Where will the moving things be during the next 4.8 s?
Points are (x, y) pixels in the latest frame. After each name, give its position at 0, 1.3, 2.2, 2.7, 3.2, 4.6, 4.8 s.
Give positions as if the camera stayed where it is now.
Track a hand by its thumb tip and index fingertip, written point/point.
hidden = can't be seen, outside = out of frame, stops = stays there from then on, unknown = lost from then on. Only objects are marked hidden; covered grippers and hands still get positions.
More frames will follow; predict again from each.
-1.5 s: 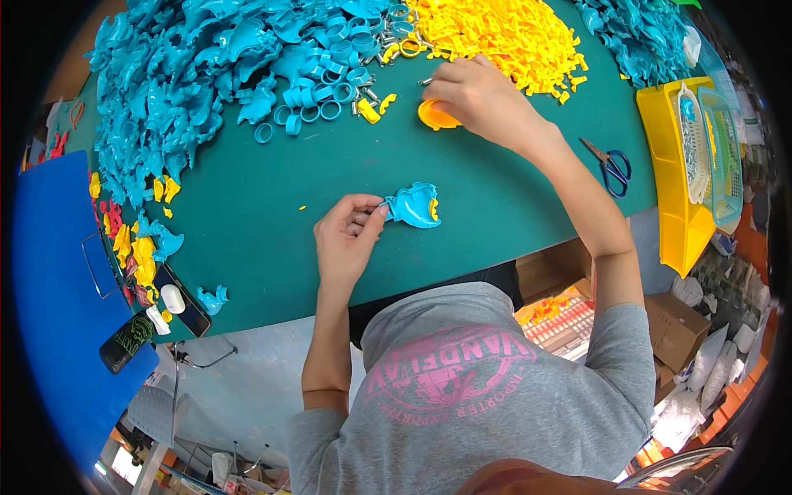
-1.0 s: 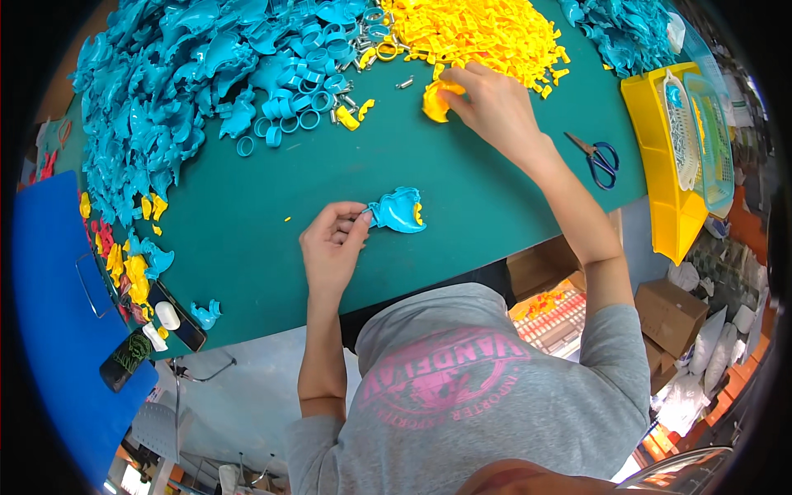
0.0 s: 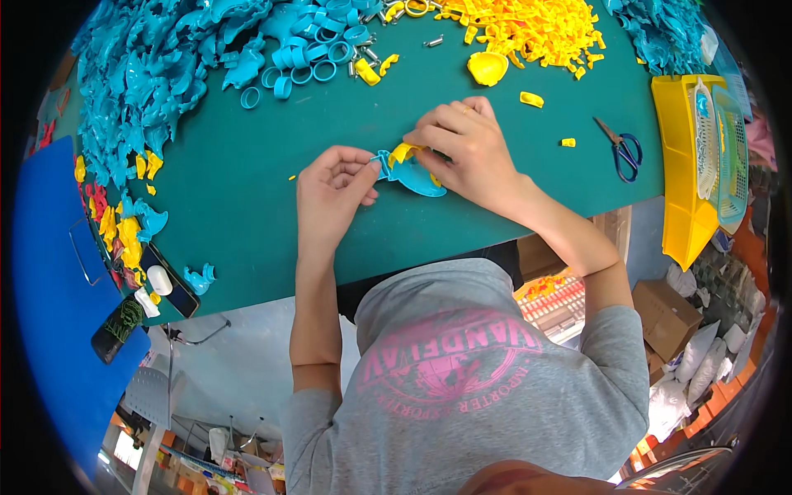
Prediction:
blue dinosaur body half: (415, 176) (413, 186) (412, 175) (413, 162) (418, 175) (350, 147) (341, 143)
yellow toy belly plate: (401, 152) (408, 158) (385, 156) (385, 144) (392, 155) (323, 146) (314, 144)
yellow toy spine strip: (436, 181) (433, 190) (434, 166) (430, 145) (437, 159) (356, 124) (345, 119)
small metal pin: (434, 42) (434, 42) (434, 42) (427, 103) (421, 137) (335, 109) (325, 106)
left hand: (376, 162)/(370, 160) (376, 166)/(374, 161) (367, 165)/(388, 137) (374, 157)/(386, 129) (387, 171)/(397, 140) (309, 154)/(325, 120) (299, 156)/(311, 120)
right hand: (422, 151)/(413, 141) (416, 159)/(418, 147) (428, 150)/(409, 128) (438, 107)/(430, 100) (425, 136)/(420, 128) (625, 29)/(632, 30) (622, 26)/(629, 25)

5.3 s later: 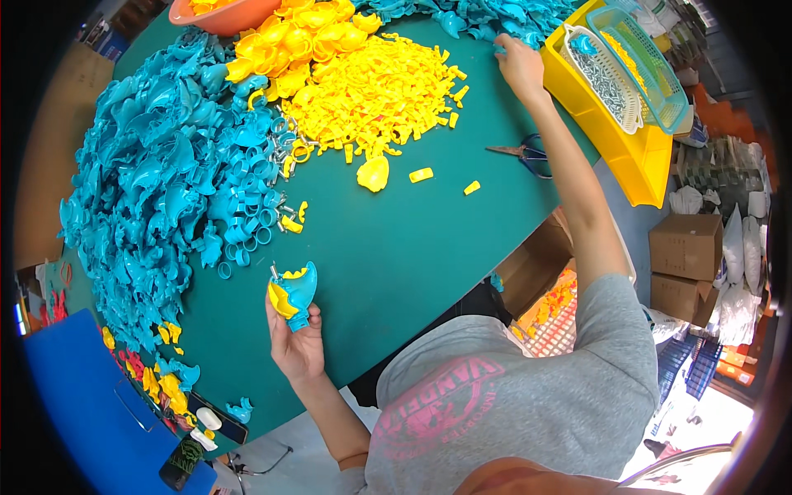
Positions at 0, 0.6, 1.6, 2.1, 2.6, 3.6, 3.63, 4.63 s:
blue dinosaur body half: (298, 291) (309, 293) (274, 313) (305, 299) (343, 303) (341, 291) (341, 288) (395, 208)
yellow toy belly plate: (281, 301) (287, 302) (256, 328) (292, 313) (355, 296) (334, 304) (334, 303) (388, 218)
yellow toy spine strip: (295, 273) (303, 273) (264, 293) (292, 285) (311, 284) (353, 282) (354, 282) hidden
small metal pin: (273, 271) (282, 272) (241, 299) (270, 287) (331, 262) (335, 296) (336, 296) (408, 198)
blue dinosaur body half: (500, 48) hidden (349, 273) (348, 264) (375, 294) (357, 296) (357, 294) (404, 222)
left hand: (274, 316)/(272, 282) (285, 324)/(277, 282) (263, 360)/(244, 311) (306, 339)/(268, 298) (376, 329)/(326, 279) (367, 310)/(328, 276) (365, 305)/(328, 276) (287, 241)/(276, 238)
right hand: (503, 55)/(500, 46) (371, 277)/(362, 264) (363, 293)/(337, 274) (372, 284)/(333, 252) (394, 330)/(351, 272) (376, 320)/(340, 268) (375, 318)/(340, 270) (392, 243)/(382, 198)

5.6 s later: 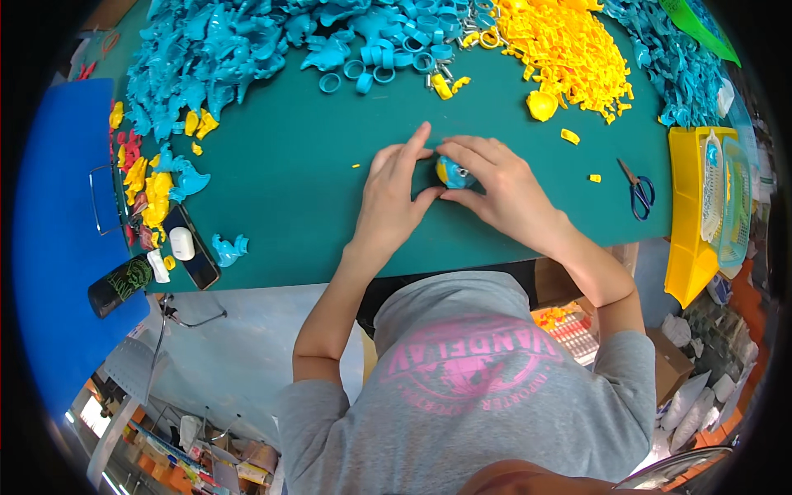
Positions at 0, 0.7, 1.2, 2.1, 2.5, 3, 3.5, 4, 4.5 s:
blue dinosaur body half: hidden (318, 52) (447, 156) (458, 172) (455, 167) (454, 163) (449, 165) (456, 171) (456, 171)
yellow toy spine strip: hidden hidden hidden (477, 144) (462, 148) (466, 149) (467, 169) (476, 173) hidden
yellow toy belly plate: hidden hidden hidden hidden hidden (541, 103) (544, 90) (481, 139) (448, 146)
left hand: (437, 189)/(426, 124) (323, 69)/(311, 61) (460, 179)/(460, 161) (442, 169)/(434, 160) (440, 158)/(432, 147) (430, 178)/(416, 162) (419, 162)/(409, 154) (427, 156)/(420, 153) (426, 151)/(419, 148)
right hand: (448, 195)/(442, 148) (521, 271)/(527, 258) (535, 97)/(541, 90) (493, 156)/(495, 147) (480, 158)/(480, 149) (548, 97)/(549, 91) (555, 94)/(559, 85) (496, 135)/(494, 123) (470, 151)/(467, 143)

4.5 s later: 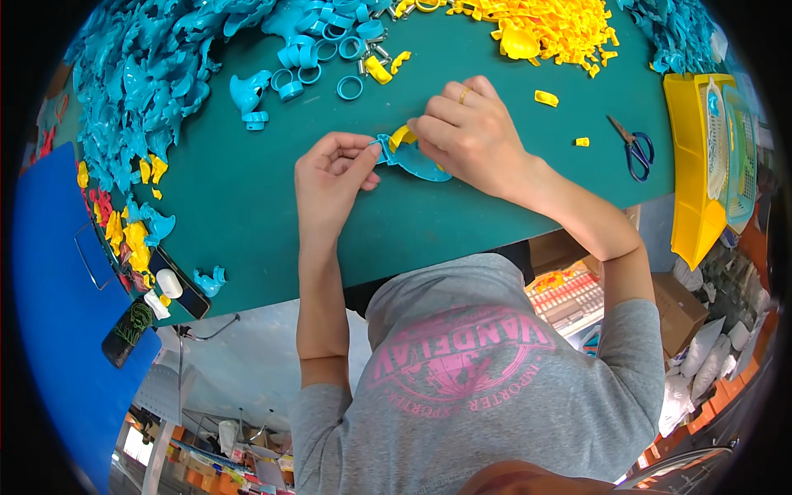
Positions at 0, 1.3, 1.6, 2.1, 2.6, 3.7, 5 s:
blue dinosaur body half: (417, 161) (417, 160) (406, 162) (402, 154) (434, 173) (379, 148) (410, 171)
yellow toy spine strip: hidden (437, 149) (419, 143) (417, 134) (451, 157) (389, 125) hidden
yellow toy belly plate: (401, 136) (403, 137) (374, 151) (372, 145) (406, 159) (349, 144) (427, 174)
small metal pin: hidden hidden hidden (407, 58) (430, 138) (366, 106) (416, 125)
blue dinosaur body half: hidden hidden hidden hidden hidden (666, 24) (466, 180)
left hand: (377, 147)/(371, 143) (381, 163)/(373, 145) (373, 168)/(376, 128) (356, 158)/(372, 127) (388, 172)/(408, 138) (335, 158)/(346, 117) (435, 223)/(395, 143)
right hand: (428, 136)/(421, 130) (427, 136)/(422, 117) (399, 59)/(406, 52) (412, 69)/(412, 61) (446, 141)/(433, 127) (660, 17)/(667, 20) (463, 242)/(449, 140)

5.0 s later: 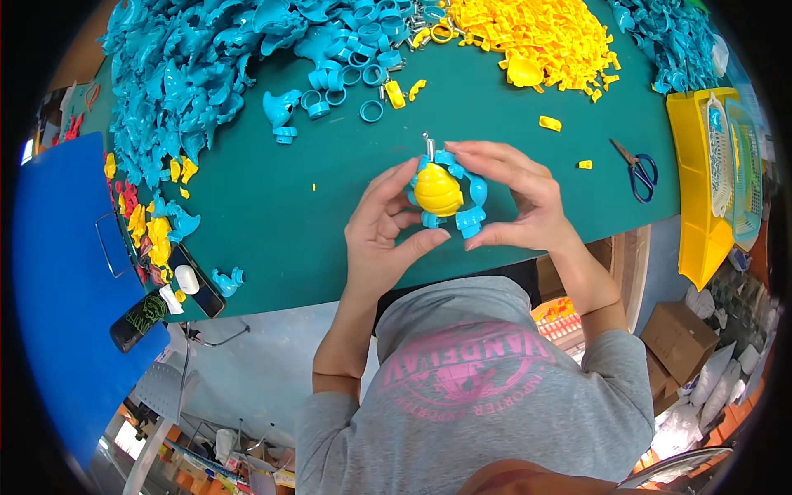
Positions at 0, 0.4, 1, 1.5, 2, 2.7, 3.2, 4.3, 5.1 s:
blue dinosaur body half: (423, 188) (429, 197) (436, 201) (439, 193) (432, 181) (512, 135) (449, 180) hidden hidden
yellow toy belly plate: (438, 191) (446, 196) (454, 198) (421, 201) (412, 199) (500, 144) (433, 190) hidden hidden
small metal pin: (429, 146) (441, 149) (452, 148) (436, 197) (429, 194) (536, 134) (470, 185) hidden hidden
blue dinosaur body half: (471, 196) (479, 205) (479, 205) (452, 207) (452, 195) (518, 153) (452, 197) hidden hidden
blue plastic ring: hidden hidden hidden hidden hidden (432, 162) (424, 189) hidden hidden
blue dinosaur body half: hidden hidden hidden hidden hidden hidden hidden (251, 108) (402, 194)
left hand: (443, 236)/(411, 162) (450, 244)/(422, 167) (453, 250)/(426, 159) (455, 228)/(423, 162) (439, 207)/(428, 180) (444, 168)/(432, 152) (427, 204)/(411, 147) (224, 113)/(216, 114) (383, 191)/(388, 172)
right hand: (468, 254)/(457, 159) (475, 261)/(466, 170) (484, 236)/(471, 177) (447, 229)/(439, 181) (440, 219)/(435, 175) (503, 165)/(506, 119) (447, 217)/(440, 165) (545, 305)/(543, 301) (457, 49)/(453, 41)

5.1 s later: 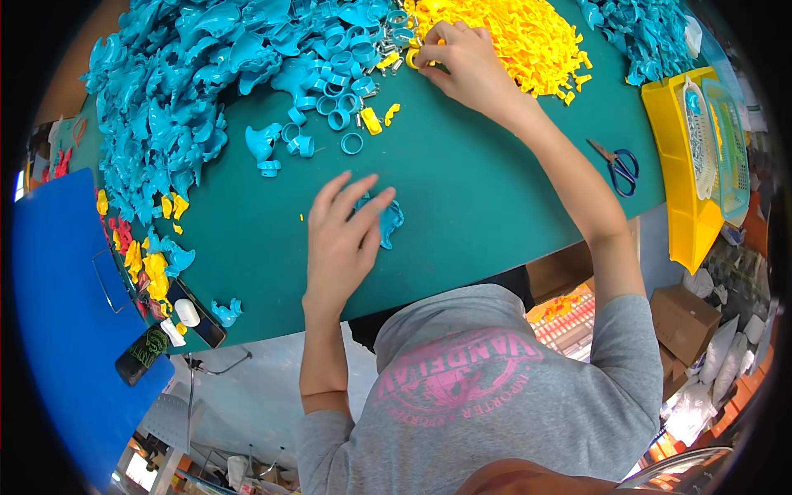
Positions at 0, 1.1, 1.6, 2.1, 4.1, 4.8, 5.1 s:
blue dinosaur body half: (385, 217) (407, 212) (402, 208) (404, 208) (402, 207) (395, 196) (397, 205)
yellow toy spine strip: hidden (456, 130) (404, 184) (398, 186) (415, 189) (407, 177) (409, 188)
yellow toy belly plate: (494, 85) (494, 85) (494, 85) (494, 85) (378, 192) (370, 186) (373, 194)
yellow plastic ring: (415, 58) (423, 113) stops
left hand: (367, 215)/(370, 197) (390, 210)/(381, 202) (386, 200)/(379, 197) (386, 203)/(372, 197) (373, 201)/(387, 176) (357, 194)/(373, 170) (361, 202)/(376, 176)
right hand: (427, 68)/(422, 61) (459, 139)/(471, 136) (421, 190)/(418, 184) (416, 172)/(414, 166) (415, 140)/(407, 130) (416, 102)/(412, 94) (409, 97)/(402, 88)

